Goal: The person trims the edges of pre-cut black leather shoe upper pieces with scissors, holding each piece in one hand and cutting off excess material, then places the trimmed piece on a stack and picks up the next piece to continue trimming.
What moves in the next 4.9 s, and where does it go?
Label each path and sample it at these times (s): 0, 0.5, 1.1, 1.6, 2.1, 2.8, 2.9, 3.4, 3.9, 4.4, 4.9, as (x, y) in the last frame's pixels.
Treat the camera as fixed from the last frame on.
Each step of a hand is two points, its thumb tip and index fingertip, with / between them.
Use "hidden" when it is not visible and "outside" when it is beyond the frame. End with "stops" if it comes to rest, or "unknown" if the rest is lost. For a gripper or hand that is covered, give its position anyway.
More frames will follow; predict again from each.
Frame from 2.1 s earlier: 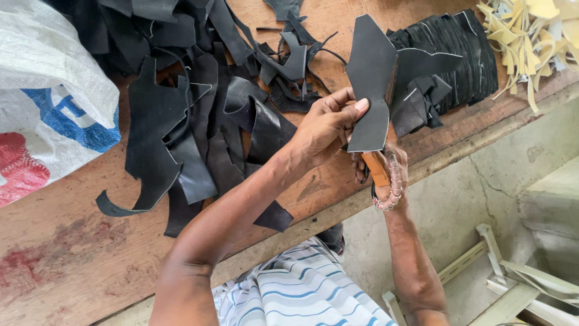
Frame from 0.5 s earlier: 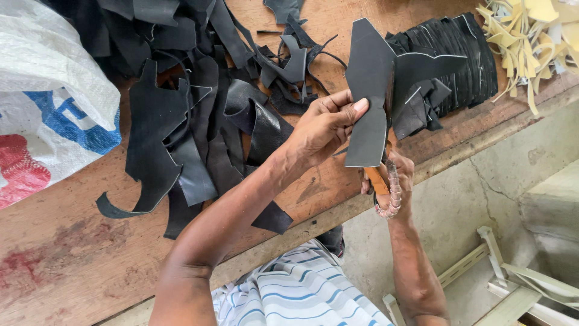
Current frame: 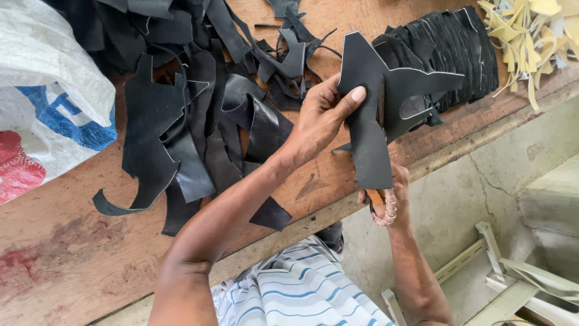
orange-handled scissors: (382, 149) (385, 144) (384, 146) (384, 145) (384, 145) (384, 139) (384, 139) (382, 136) (381, 136) (378, 137) (376, 138)
tapered black leather piece: (369, 109) (369, 108) (365, 105) (365, 105) (363, 106) (363, 106) (363, 106) (362, 109) (359, 110) (355, 110) (350, 111)
left hand: (361, 91)/(371, 82) (361, 89)/(370, 90) (361, 84)/(368, 86) (361, 86)/(368, 84) (356, 78)/(367, 75) (357, 79)/(371, 72) (359, 77)/(371, 72) (358, 78)/(372, 72) (356, 78)/(369, 76) (352, 78)/(366, 75) (350, 81)/(365, 75)
right hand: (370, 175)/(363, 176) (368, 169)/(367, 165) (366, 168)/(361, 159) (366, 169)/(362, 151) (368, 162)/(359, 158) (364, 157)/(362, 139) (362, 157)/(361, 139) (363, 153)/(360, 145) (365, 150)/(364, 144) (358, 151)/(356, 146) (369, 148)/(361, 156)

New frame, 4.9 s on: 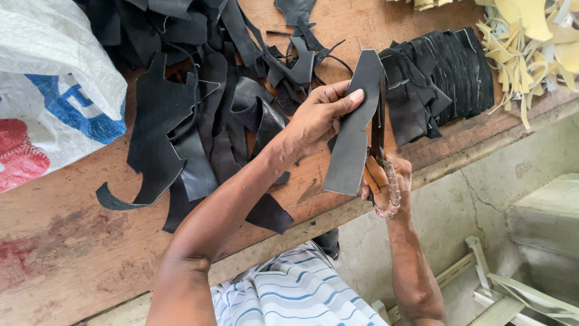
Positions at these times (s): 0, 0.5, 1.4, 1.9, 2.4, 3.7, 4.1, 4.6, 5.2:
orange-handled scissors: (379, 149) (379, 151) (371, 143) (381, 132) (427, 186) (406, 169) (398, 166) (378, 147) (379, 149)
tapered black leather piece: (356, 122) (359, 129) (347, 132) (344, 120) (396, 113) (393, 100) stops
notched black leather scrap: hidden hidden hidden (362, 83) (362, 83) (362, 83) (358, 98) (399, 83) outside
left hand: (359, 93)/(372, 88) (365, 90)/(373, 89) (355, 93)/(365, 91) (342, 94)/(347, 79) (385, 115)/(411, 119) (347, 116)/(332, 106) (338, 120)/(342, 101) (341, 115)/(377, 82) outside
right hand: (372, 158)/(363, 166) (365, 157)/(362, 159) (356, 152)/(353, 154) (369, 136)/(364, 139) (439, 199)/(404, 182) (397, 173)/(390, 171) (386, 170)/(383, 171) (371, 163)/(363, 156) (383, 156)/(362, 156)

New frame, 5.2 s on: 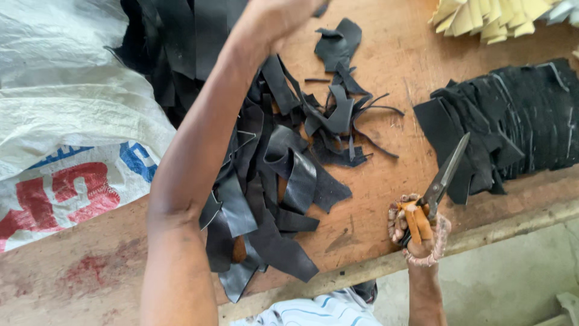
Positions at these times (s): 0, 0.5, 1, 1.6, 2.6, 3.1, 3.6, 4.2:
orange-handled scissors: (431, 199) (421, 210) (421, 216) (389, 246) (381, 252) (397, 253) (408, 241) (368, 265)
glossy black leather strip: (294, 168) (294, 168) (294, 168) (342, 176) (362, 200) (375, 171) (379, 179) (356, 148)
left hand: outside/(300, 25) (319, 172)/(330, 143) (295, 197)/(278, 195) (320, 209)/(342, 152) (338, 239)/(351, 190) (361, 183)/(363, 165) (360, 224)/(374, 186) (348, 160)/(351, 150)
right hand: (435, 208)/(410, 204) (424, 219)/(403, 208) (416, 219)/(401, 210) (401, 261)/(370, 249) (365, 268)/(371, 261) (395, 269)/(380, 255) (406, 248)/(392, 237) (387, 288)/(342, 270)

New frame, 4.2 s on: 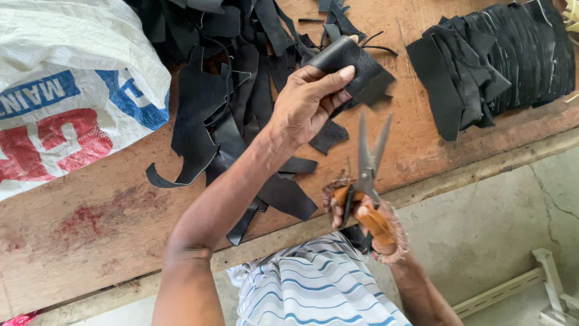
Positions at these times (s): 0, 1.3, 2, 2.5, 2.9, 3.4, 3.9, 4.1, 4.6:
orange-handled scissors: (365, 186) (387, 163) (378, 164) (360, 156) (397, 155) (377, 169) (385, 167) (391, 172) (382, 154)
glossy black leather strip: (353, 71) (366, 109) (358, 119) (331, 117) (332, 66) (343, 65) (364, 80) (358, 76) (344, 62)
left hand: (346, 73)/(349, 66) (373, 103)/(377, 100) (368, 114)/(370, 114) (343, 117)/(343, 119) (306, 63)/(291, 51) (334, 83)/(335, 58) (361, 93)/(372, 78) (361, 89)/(373, 79) (368, 96)/(360, 40)
right hand: (384, 202)/(341, 196) (371, 179)/(371, 165) (372, 184)/(364, 181) (355, 168)/(347, 174) (386, 157)/(375, 157) (366, 187)/(361, 178) (376, 183)/(367, 174) (374, 183)/(374, 176) (367, 168)/(364, 157)

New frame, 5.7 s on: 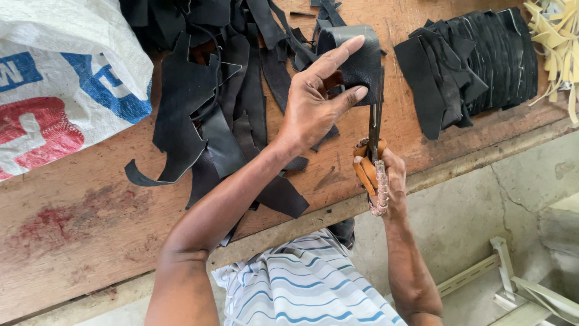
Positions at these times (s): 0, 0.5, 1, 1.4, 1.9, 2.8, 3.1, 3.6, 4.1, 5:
glossy black leather strip: (357, 62) (359, 62) (359, 63) (363, 59) (375, 64) (372, 70) (372, 70) (369, 70) (373, 74) (374, 77)
left hand: (365, 94)/(360, 40) (365, 95)/(362, 41) (366, 96)/(362, 43) (367, 97)/(363, 44) (373, 108)/(374, 53) (372, 110)/(371, 52) (369, 101)/(365, 50) (370, 99)/(368, 48) (369, 100)/(368, 55) (371, 105)/(369, 52)
right hand: (356, 157)/(357, 151) (362, 158)/(357, 151) (367, 158)/(357, 154) (364, 158)/(356, 155) (372, 146)/(362, 144) (373, 151)/(361, 151) (374, 163)/(361, 156) (361, 154)/(355, 150) (368, 144)/(359, 147) (373, 151)/(361, 152)

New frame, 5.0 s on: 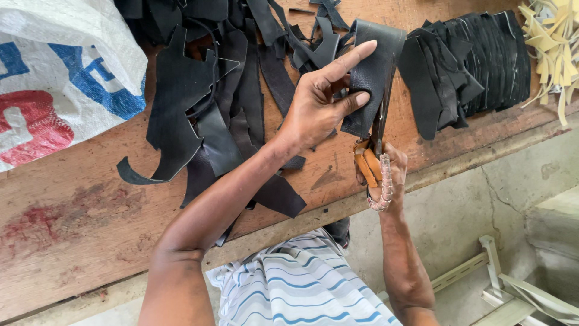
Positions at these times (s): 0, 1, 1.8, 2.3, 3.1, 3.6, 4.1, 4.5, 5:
orange-handled scissors: (377, 140) (380, 141) (379, 144) (369, 146) (375, 146) (380, 143) (380, 143) (390, 142) (389, 143)
glossy black leather strip: (373, 74) (374, 76) (371, 80) (364, 85) (368, 85) (376, 81) (376, 80) (377, 90) (380, 89)
left hand: (369, 102)/(369, 48) (370, 103)/(374, 46) (361, 99)/(358, 47) (364, 86)/(366, 85) (367, 89)/(374, 81) (372, 95)/(378, 88) (370, 95)/(371, 89) (374, 106)/(378, 95) (372, 103)/(379, 102)
right hand: (370, 149)/(358, 150) (378, 148)/(361, 149) (379, 154)/(363, 152) (352, 154)/(352, 155) (361, 150)/(357, 154) (362, 145)/(359, 146) (365, 143)/(361, 148) (378, 140)/(363, 147) (378, 144)/(366, 144)

